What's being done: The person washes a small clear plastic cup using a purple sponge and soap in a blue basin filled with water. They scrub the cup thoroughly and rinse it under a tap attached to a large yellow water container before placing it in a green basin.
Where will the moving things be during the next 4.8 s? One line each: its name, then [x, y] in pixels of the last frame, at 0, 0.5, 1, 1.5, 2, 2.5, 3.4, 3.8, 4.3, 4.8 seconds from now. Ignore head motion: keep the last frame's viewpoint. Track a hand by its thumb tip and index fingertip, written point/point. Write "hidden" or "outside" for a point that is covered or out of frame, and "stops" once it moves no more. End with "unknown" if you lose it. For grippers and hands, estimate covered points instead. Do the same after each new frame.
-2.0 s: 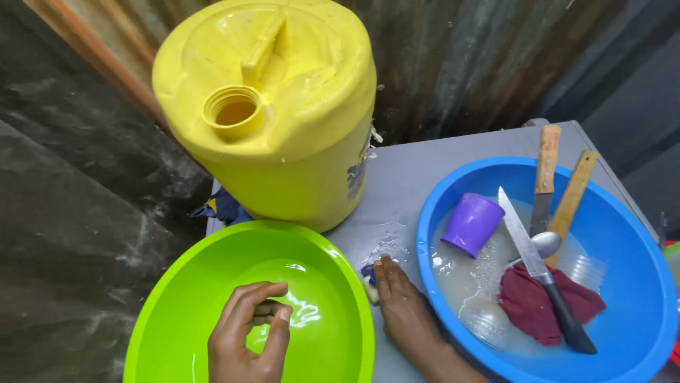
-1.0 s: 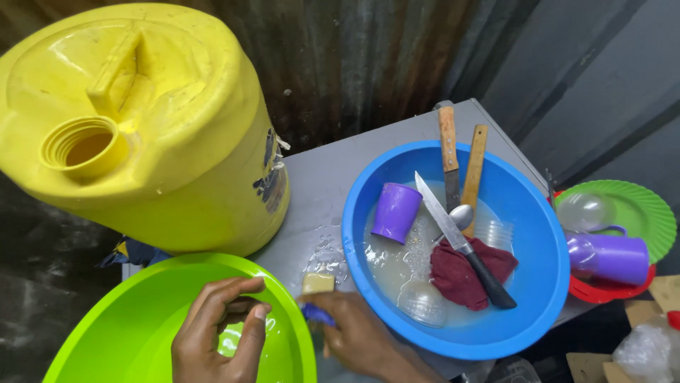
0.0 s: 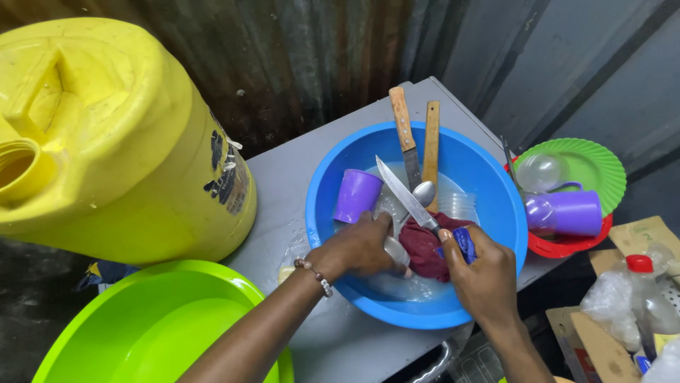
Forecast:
small clear plastic cup: [394, 253] [388, 243] [394, 247] [393, 246] [387, 235] [383, 238] [380, 220] [397, 235] [409, 244] [419, 251]
left hand: [412, 275]/[393, 233] [399, 269]/[390, 220] [403, 273]/[411, 226] [375, 264]/[418, 227] [386, 231]/[404, 219] [368, 234]/[361, 246] [361, 206]/[376, 182] [393, 217]/[383, 207] [408, 227]/[404, 215] [419, 224]/[412, 225]
right hand: [444, 235]/[445, 241] [450, 235]/[454, 249] [453, 234]/[459, 252] [453, 233]/[458, 249] [454, 233]/[457, 249] [454, 234]/[461, 253] [461, 239]/[466, 224] [456, 241]/[459, 232] [440, 247]/[436, 235] [443, 239]/[435, 235]

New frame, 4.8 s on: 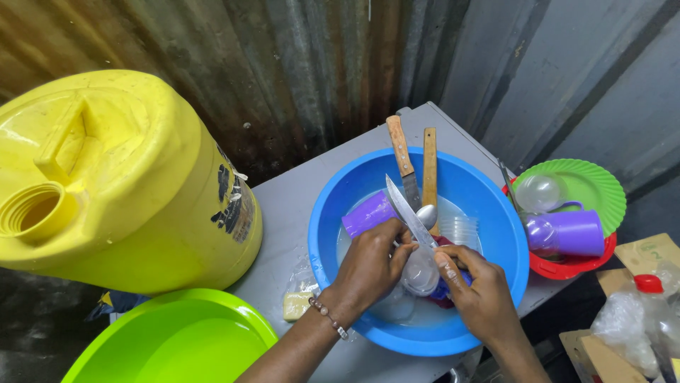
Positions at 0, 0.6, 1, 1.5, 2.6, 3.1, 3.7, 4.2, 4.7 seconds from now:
purple sponge cloth: [461, 277] [450, 283] [482, 266] [411, 220] [370, 277] [366, 279] [374, 251] [379, 241] hidden
small clear plastic cup: [420, 271] [419, 273] [406, 236] [376, 239] [381, 254] [376, 256] [384, 245] [378, 259] hidden
left hand: [415, 245]/[408, 246] [410, 244]/[408, 241] [383, 230]/[374, 232] [361, 217]/[366, 220] [374, 220]/[394, 234] [369, 223]/[388, 224] [367, 227]/[391, 222] [366, 223]/[387, 216] [381, 225]/[399, 233]
right hand: [439, 259]/[433, 255] [443, 259]/[426, 249] [463, 241]/[464, 252] [417, 243]/[417, 208] [373, 284]/[364, 266] [360, 299]/[358, 263] [369, 271]/[373, 247] [381, 257]/[381, 223] [380, 240]/[378, 231]

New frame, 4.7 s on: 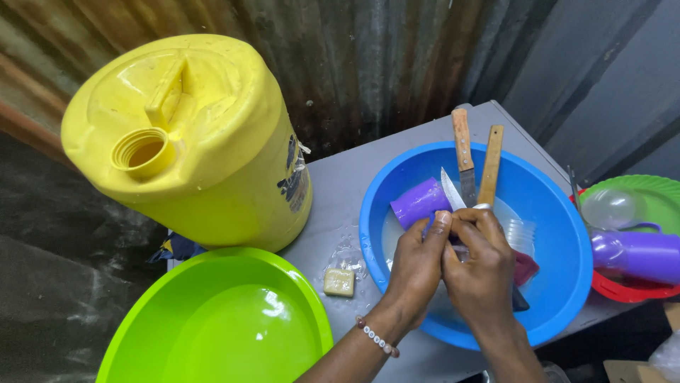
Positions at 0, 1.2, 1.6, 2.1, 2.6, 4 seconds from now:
purple sponge cloth: hidden [439, 216] [438, 246] [462, 239] [439, 225] [325, 270]
small clear plastic cup: hidden hidden [438, 241] [461, 236] [427, 237] [292, 221]
left hand: [445, 213]/[460, 224] [427, 220]/[444, 212] [426, 210]/[450, 212] [457, 237]/[455, 211] [437, 253]/[436, 228] [277, 237]/[276, 215]
right hand: [442, 227]/[441, 218] [435, 240]/[428, 223] [433, 260]/[430, 234] [472, 231]/[463, 213] [437, 250]/[428, 237] [332, 298]/[324, 277]

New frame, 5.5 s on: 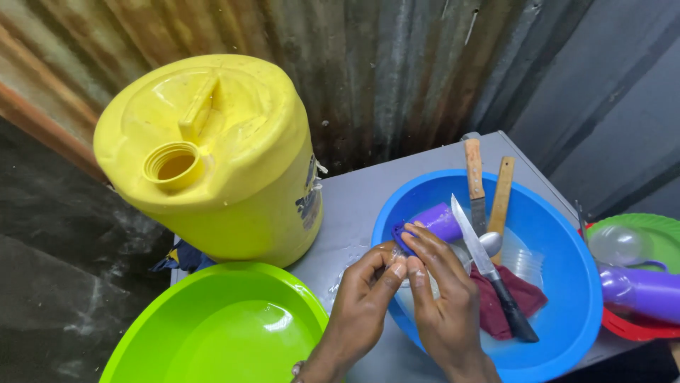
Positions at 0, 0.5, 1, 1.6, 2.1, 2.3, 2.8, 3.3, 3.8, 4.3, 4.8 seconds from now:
purple sponge cloth: [404, 237] [417, 234] [422, 251] [404, 246] [423, 246] [385, 271] [412, 234] [394, 266] [417, 241] [421, 248] [397, 256]
small clear plastic cup: [397, 259] [404, 263] [417, 251] [403, 266] [407, 270] [399, 259] [408, 255] [404, 258] [407, 265] [398, 254] [390, 264]
left hand: [403, 262]/[398, 281] [405, 274]/[418, 269] [405, 275]/[420, 270] [408, 275]/[411, 279] [415, 295]/[420, 272] [400, 281]/[415, 259] [406, 282]/[417, 273] [404, 281]/[423, 257] [404, 279]/[411, 274] [391, 263]/[401, 255] [404, 271]/[405, 262]
right hand: [412, 261]/[402, 234] [432, 252]/[417, 235] [435, 248]/[414, 239] [418, 272]/[404, 245] [441, 258]/[422, 235] [407, 298]/[387, 280] [429, 250]/[415, 228] [408, 297]/[389, 273] [428, 259]/[413, 228] [429, 275]/[424, 242] [414, 282]/[393, 253]

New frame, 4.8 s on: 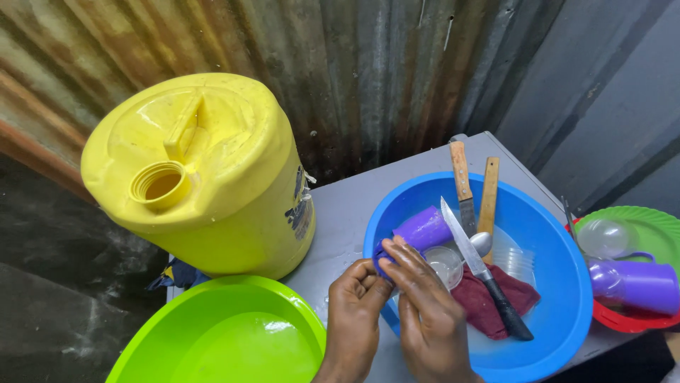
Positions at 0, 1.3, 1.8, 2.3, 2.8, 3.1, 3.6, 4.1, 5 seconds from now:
purple sponge cloth: [385, 260] [403, 295] [379, 278] [377, 260] [396, 254] [385, 261] [396, 266] [403, 265] [410, 284]
small clear plastic cup: [380, 268] [368, 257] [392, 253] [393, 258] [394, 250] [390, 259] [392, 258] [394, 257] [401, 279]
left hand: [395, 274]/[395, 266] [380, 250]/[367, 223] [373, 242]/[386, 229] [371, 245]/[387, 240] [374, 250]/[390, 241] [362, 248]/[392, 249] [376, 259]/[397, 246] [375, 257]/[392, 240] [394, 271]/[409, 258]
right hand: [403, 284]/[380, 257] [405, 271]/[397, 287] [399, 301]/[385, 271] [383, 298]/[368, 275] [382, 311]/[373, 265] [384, 304]/[367, 274] [391, 272]/[390, 256] [412, 248]/[422, 266] [406, 272]/[405, 261]

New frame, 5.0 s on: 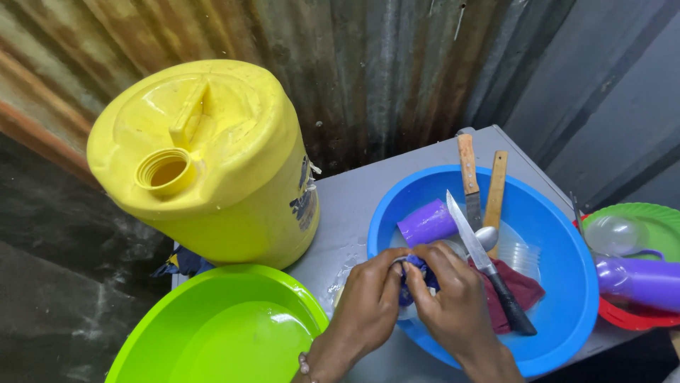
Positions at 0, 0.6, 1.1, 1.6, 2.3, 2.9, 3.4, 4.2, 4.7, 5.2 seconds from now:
purple sponge cloth: [414, 277] [423, 298] [514, 292] [525, 308] [518, 268] [425, 277] [333, 304] [330, 281] [333, 270] [326, 280]
small clear plastic cup: [405, 272] [332, 264] [267, 313] [203, 360] stops
small clear plastic cup: [445, 262] [445, 262] [445, 262] [455, 273] [448, 256] [356, 228] [302, 233] stops
pale yellow soap bar: [346, 303] [346, 303] [346, 303] [346, 303] [346, 303] [346, 303] [341, 289] [335, 273] [324, 282] hidden
left hand: [398, 263]/[413, 251] [326, 253]/[342, 244] [319, 291]/[317, 269] [452, 274]/[442, 279] [448, 254]/[441, 256] [354, 224]/[355, 227] [314, 240]/[313, 240] stops
right hand: [410, 265]/[409, 253] [435, 274]/[426, 283] [524, 275]/[526, 280] [526, 285]/[529, 286] [504, 271]/[522, 237] [420, 253]/[416, 236] [346, 310]/[336, 298] [341, 298]/[339, 291] [332, 275]/[332, 261] [318, 295]/[329, 265]

